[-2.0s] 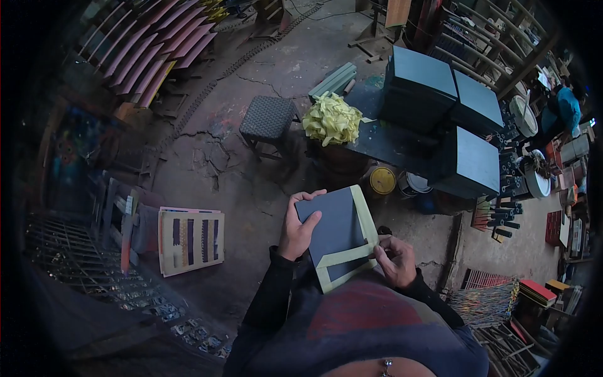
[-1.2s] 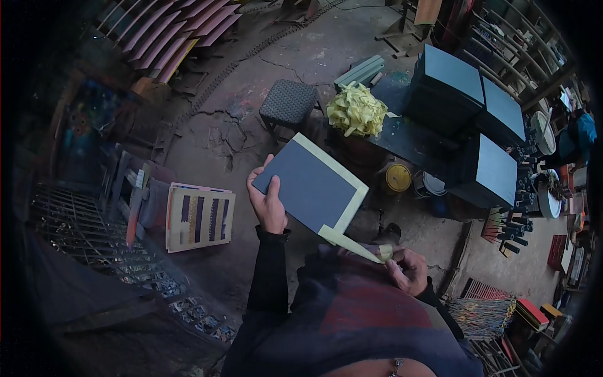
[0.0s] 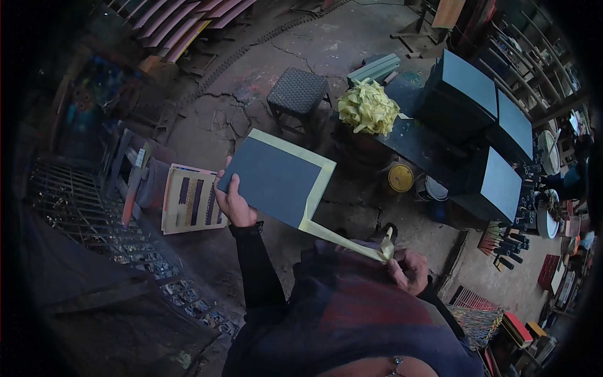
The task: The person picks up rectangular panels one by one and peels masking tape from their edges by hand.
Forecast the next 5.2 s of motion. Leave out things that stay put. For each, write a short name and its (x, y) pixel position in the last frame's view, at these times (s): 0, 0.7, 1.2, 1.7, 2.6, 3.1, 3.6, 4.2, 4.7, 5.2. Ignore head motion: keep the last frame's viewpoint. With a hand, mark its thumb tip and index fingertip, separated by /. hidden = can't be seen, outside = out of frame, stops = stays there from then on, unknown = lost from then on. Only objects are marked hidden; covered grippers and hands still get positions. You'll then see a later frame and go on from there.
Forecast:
dark grey rectangular panel: (277, 179) (270, 177) (252, 184) (235, 198) (238, 220) (237, 263) (258, 228) (318, 221) (312, 207) (335, 218)
long yellow masking tape strip: (332, 237) (328, 232) (333, 232) (339, 235) (422, 158) hidden hidden hidden hidden hidden
short yellow masking tape strip: (292, 148) (284, 146) (268, 155) (255, 175) (252, 201) (246, 243) (273, 209) (351, 205) (341, 184) (369, 200)
left hand: (234, 176)/(226, 168) (228, 175)/(218, 167) (210, 178)/(205, 167) (197, 186)/(199, 171) (208, 217)/(208, 210) (210, 264)/(204, 256) (225, 222)/(222, 213) (286, 203)/(277, 192) (272, 197)/(263, 185) (302, 211)/(293, 199)
right hand: (389, 261)/(393, 263) (391, 259)/(394, 260) (398, 261)/(402, 262) (415, 261)/(417, 263) (435, 121)/(436, 129) (357, 94)/(360, 89) (379, 81)/(381, 84) (362, 172)/(362, 169) (374, 186)/(371, 175) (378, 190)/(382, 165)

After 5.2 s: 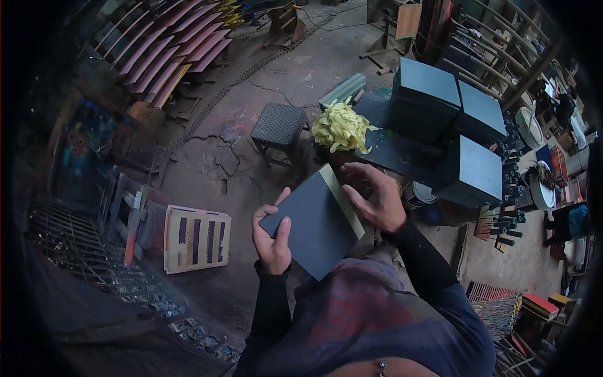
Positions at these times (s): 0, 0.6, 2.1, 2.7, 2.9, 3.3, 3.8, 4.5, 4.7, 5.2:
dark grey rectangular panel: (314, 221) (326, 212) (326, 210) (327, 209) (330, 209) (327, 202) (332, 199) (329, 211) stops
short yellow masking tape strip: (342, 201) (342, 197) hidden hidden hidden hidden hidden (352, 184) (351, 184) (347, 187)
left hand: (284, 219)/(274, 209) (321, 233)/(315, 229) (323, 237)/(318, 235) (322, 238)/(316, 237) (325, 238)/(319, 236) (322, 231)/(316, 230) (329, 230)/(324, 231) (320, 232)/(310, 233) (317, 231)/(307, 232) (313, 231)/(304, 232)
right hand: (348, 191)/(348, 168) (347, 175)/(349, 164) (346, 174)/(347, 162) (346, 174)/(346, 164) (347, 173)/(348, 162) (348, 172)/(346, 160) (349, 172)/(350, 166) (353, 171)/(356, 170) (352, 173)/(353, 170) (345, 171)/(349, 169)

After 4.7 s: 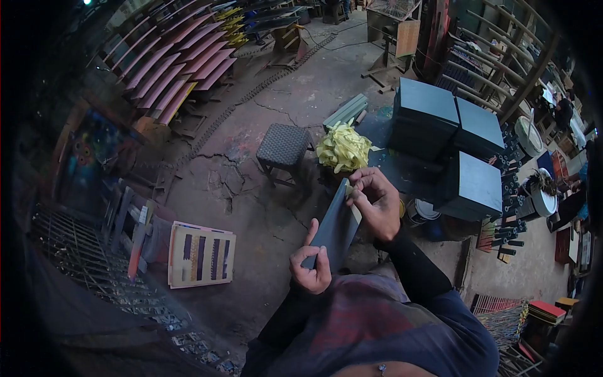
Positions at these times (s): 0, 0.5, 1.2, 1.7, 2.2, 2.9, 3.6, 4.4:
dark grey rectangular panel: (334, 229) (331, 231) (334, 237) (334, 237) (334, 236) (330, 234) (313, 226) (293, 227)
short yellow masking tape strip: (354, 204) (351, 207) (364, 217) (363, 218) (362, 215) (357, 209) (336, 198) (329, 203)
left hand: (323, 247)/(313, 249) (319, 248)/(310, 249) (318, 252)/(308, 251) (316, 252)/(305, 249) (316, 251)/(305, 247) (315, 251)/(303, 248) (293, 245)/(281, 244) (257, 237)/(243, 230)
right hand: (355, 193)/(356, 190) (349, 191)/(352, 189) (355, 197)/(356, 184) (354, 191)/(354, 186) (357, 188)/(354, 184) (356, 183)/(348, 181) (364, 196)/(360, 185) (352, 209)/(345, 198)

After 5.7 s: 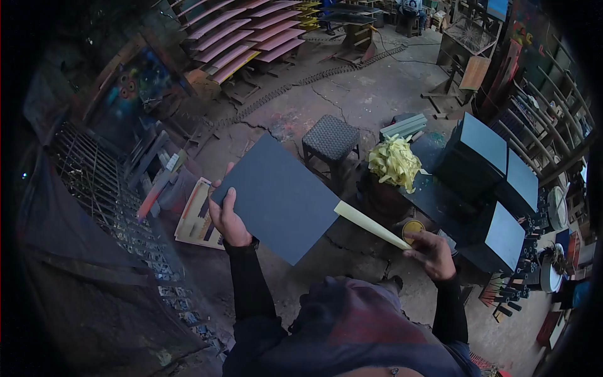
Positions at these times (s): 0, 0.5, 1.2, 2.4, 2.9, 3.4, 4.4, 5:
dark grey rectangular panel: (276, 197) (278, 197) (232, 231) (300, 237) (342, 256) (345, 264) (361, 261) (339, 211)
short yellow masking tape strip: (372, 226) (373, 222) (421, 166) hidden hidden hidden hidden hidden
left hand: (231, 191)/(222, 177) (233, 190)/(229, 174) (190, 237)/(185, 227) (264, 229)/(254, 219) (320, 231)/(314, 220) (327, 236)/(323, 224) (345, 264)/(347, 251) (311, 211)/(312, 200)
right hand: (407, 252)/(409, 238) (415, 244)/(415, 242) (437, 168)/(438, 164) (409, 145)/(409, 146) (370, 214)/(370, 212) (371, 216)/(374, 222) (406, 216)/(404, 224) (386, 240)/(382, 238)

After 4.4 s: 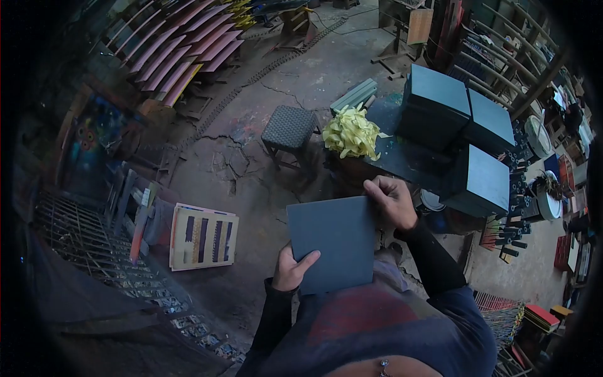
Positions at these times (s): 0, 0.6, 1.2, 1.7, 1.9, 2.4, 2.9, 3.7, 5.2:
dark grey rectangular panel: (333, 244) (295, 201) (294, 178) (339, 179) (343, 184) (346, 187) (348, 184) (418, 191) (505, 126)
left hand: (318, 252)/(317, 238) (268, 209)/(267, 197) (275, 196)/(269, 187) (280, 194)/(265, 175) (265, 187)/(268, 179) (269, 188)/(277, 178) (274, 189)/(279, 175) (407, 172)/(412, 158) (482, 114)/(482, 102)
right hand: (366, 187)/(367, 196) (352, 216)/(349, 215) (319, 255)/(322, 242) (366, 225)/(361, 221) (372, 229)/(368, 223) (374, 229)/(368, 223) (375, 227)/(370, 224) (441, 226)/(429, 212) (530, 143)/(528, 130)

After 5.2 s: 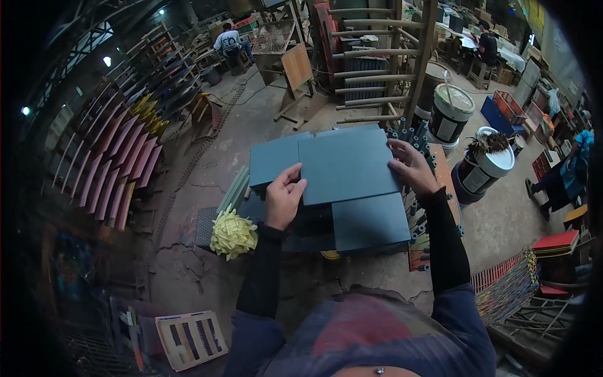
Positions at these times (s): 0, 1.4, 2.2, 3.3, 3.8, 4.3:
dark grey rectangular panel: (348, 165) (350, 150) stops
dark grey panel with taped border: (370, 221) (366, 213) (263, 272) (278, 311) (302, 303) (308, 299)
left hand: (301, 181)/(301, 164) (336, 235)/(326, 218) (246, 272)/(245, 258) (267, 294)/(269, 289) (295, 284)/(295, 282) (302, 281)/(304, 276)
right hand: (392, 162)/(389, 142) (403, 210)/(410, 194) (285, 269)/(272, 263) (255, 287)/(253, 280) (286, 271)/(284, 265) (291, 271)/(291, 267)

